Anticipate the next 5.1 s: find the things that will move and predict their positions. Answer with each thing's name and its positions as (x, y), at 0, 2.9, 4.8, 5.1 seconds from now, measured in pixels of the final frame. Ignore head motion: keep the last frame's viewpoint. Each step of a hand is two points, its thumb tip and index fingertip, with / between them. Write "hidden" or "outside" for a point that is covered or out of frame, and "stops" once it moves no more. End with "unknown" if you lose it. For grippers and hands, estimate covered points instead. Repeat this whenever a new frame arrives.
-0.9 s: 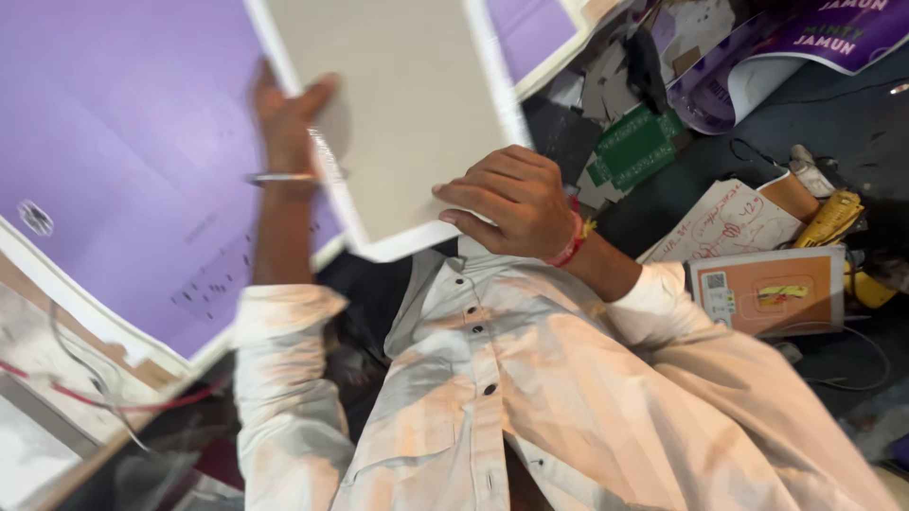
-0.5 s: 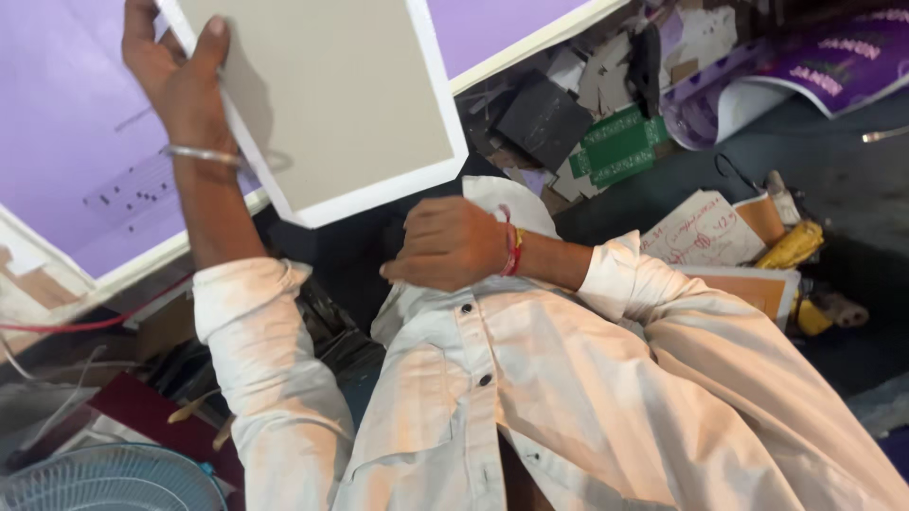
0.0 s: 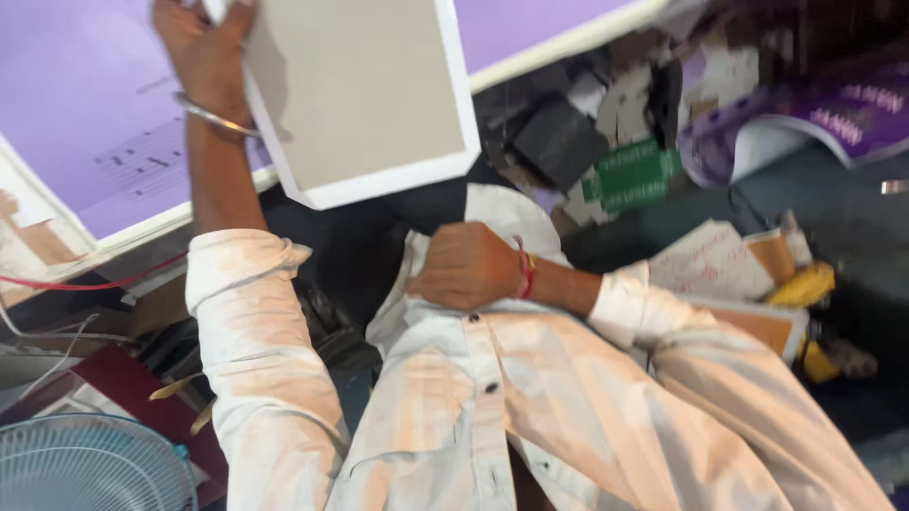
grey two-panel cardboard cover with white edges: (355, 78) (365, 5) (371, 28) (360, 26)
left hand: outside (239, 7)/(203, 14) (224, 95)/(144, 52) (227, 78)/(146, 34)
right hand: (415, 292)/(409, 285) outside outside unknown

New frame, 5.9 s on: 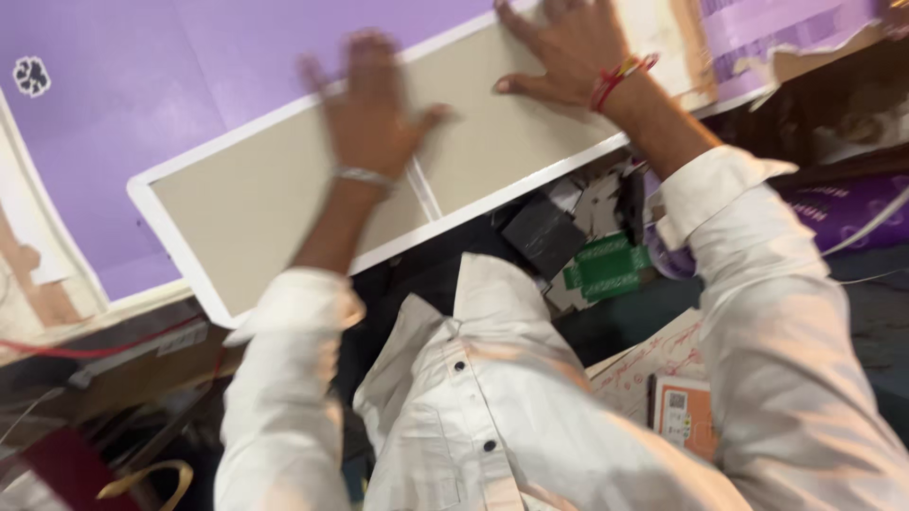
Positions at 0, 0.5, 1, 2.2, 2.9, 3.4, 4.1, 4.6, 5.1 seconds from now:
grey two-panel cardboard cover with white edges: (412, 149) (405, 142) (385, 169) (323, 30) (373, 151) (350, 128) (360, 133) (371, 136) (372, 140)
left hand: (444, 115)/(380, 46) (436, 134)/(377, 56) (264, 194)/(190, 152) (266, 253)/(179, 180) (216, 165)/(180, 121) (213, 158)/(177, 111) (246, 196)/(168, 119) (193, 112)/(168, 122) unknown
right hand: (498, 89)/(506, 5) (532, 33)/outside (396, 140)/(362, 59) unknown

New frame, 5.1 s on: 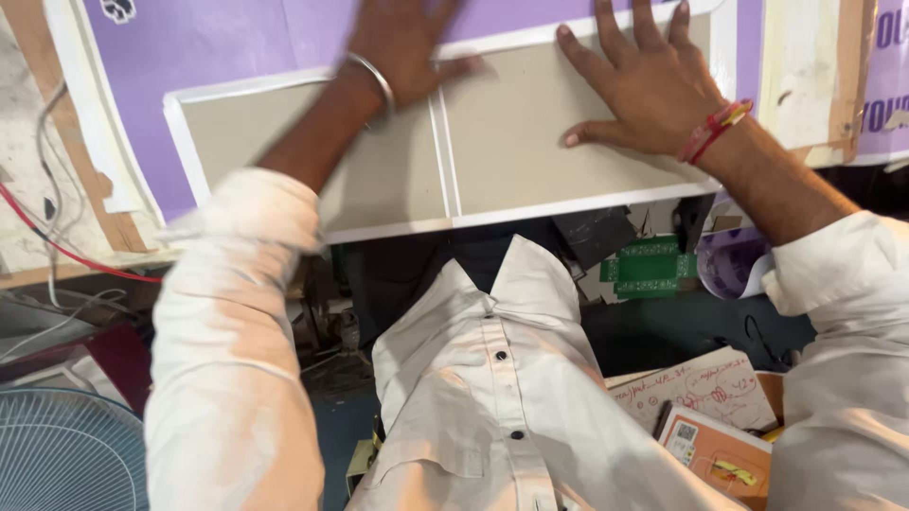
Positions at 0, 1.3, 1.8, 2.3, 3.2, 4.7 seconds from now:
grey two-panel cardboard cover with white edges: (445, 138) (429, 129) (422, 133) (414, 122) (350, 185) (468, 259)

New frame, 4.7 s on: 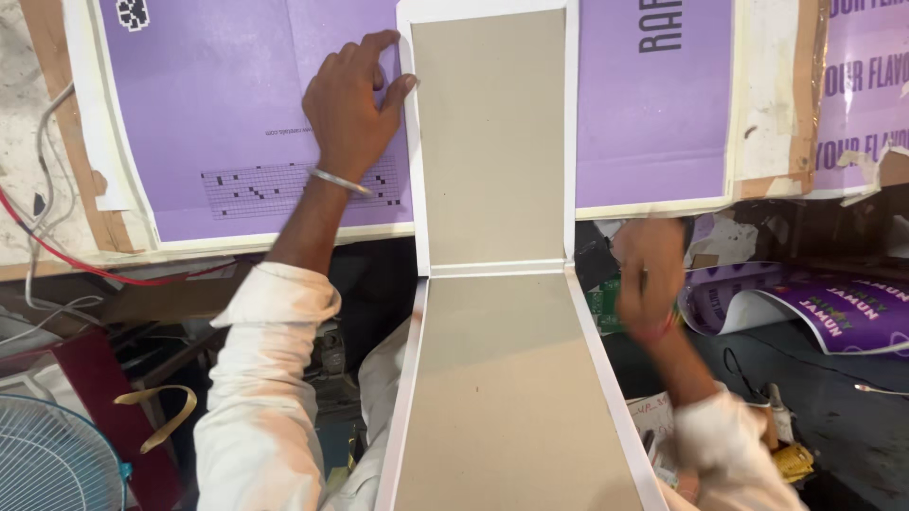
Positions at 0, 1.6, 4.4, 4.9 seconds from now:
grey two-panel cardboard cover with white edges: (497, 268) (501, 303) (504, 289) (505, 293)
left hand: (417, 78)/(397, 39) (420, 87)/(398, 64) (411, 94)/(393, 97) (412, 102)/(379, 93)
right hand: (633, 247)/(628, 243) (555, 83)/(571, 60) unknown

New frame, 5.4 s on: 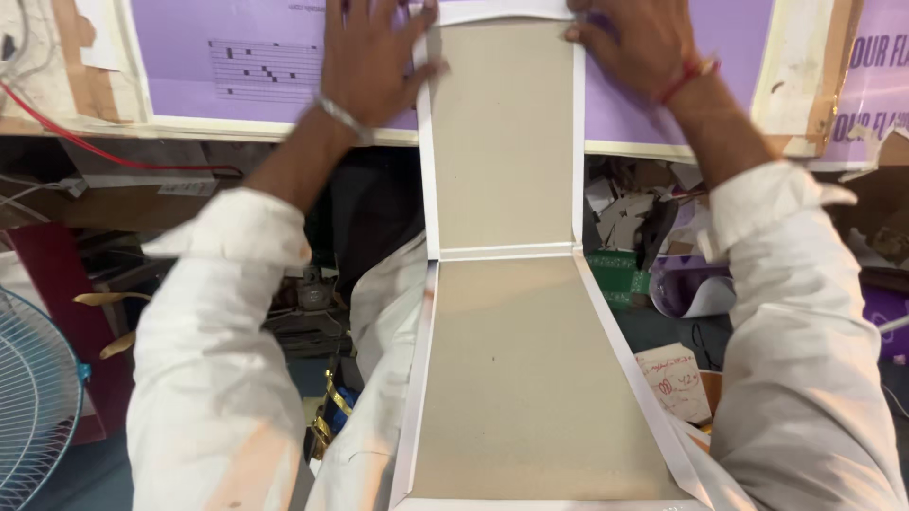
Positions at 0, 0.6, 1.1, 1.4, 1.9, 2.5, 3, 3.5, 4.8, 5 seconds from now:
grey two-panel cardboard cover with white edges: (506, 253) (499, 256) (492, 259) (496, 272) (471, 286) (519, 46) (484, 96) (510, 113) (519, 123) (525, 128)
left hand: (444, 60)/(428, 12) (504, 108)/outside (544, 112)/(529, 19) (391, 212)/(388, 196) (402, 298)/(407, 298) (455, 134)/(448, 123) (483, 173)/(515, 154) (489, 184)/(507, 159) stops

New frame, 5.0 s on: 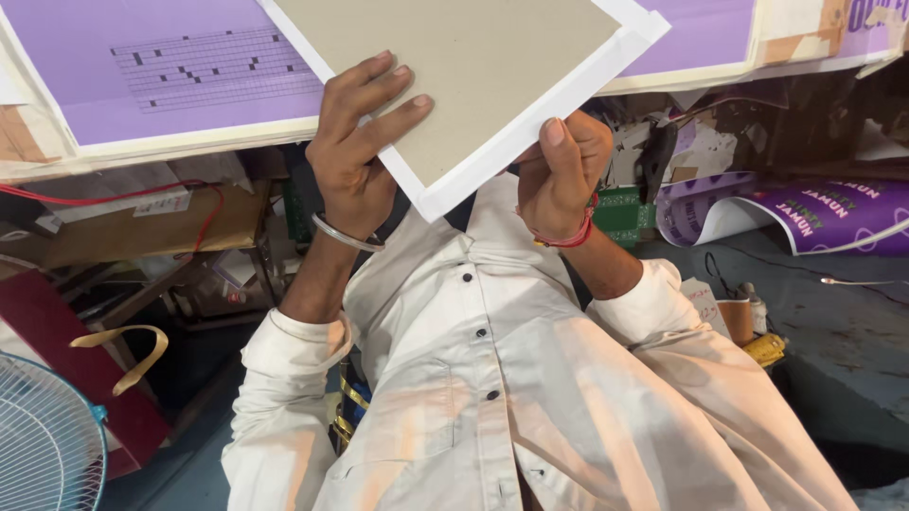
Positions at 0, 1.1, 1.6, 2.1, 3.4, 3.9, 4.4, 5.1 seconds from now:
grey two-panel cardboard cover with white edges: (447, 60) (485, 204) (492, 203) (485, 203) (472, 215) (471, 223) (483, 236) (486, 257)
left hand: (430, 134)/(428, 104) (361, 54)/(340, 6) (396, 38)/outside (403, 29)/outside (374, 16)/outside (390, 12)/outside (397, 31)/outside (536, 74)/outside
right hand: (559, 127)/(510, 130) outside (482, 9)/outside (478, 9)/outside unknown

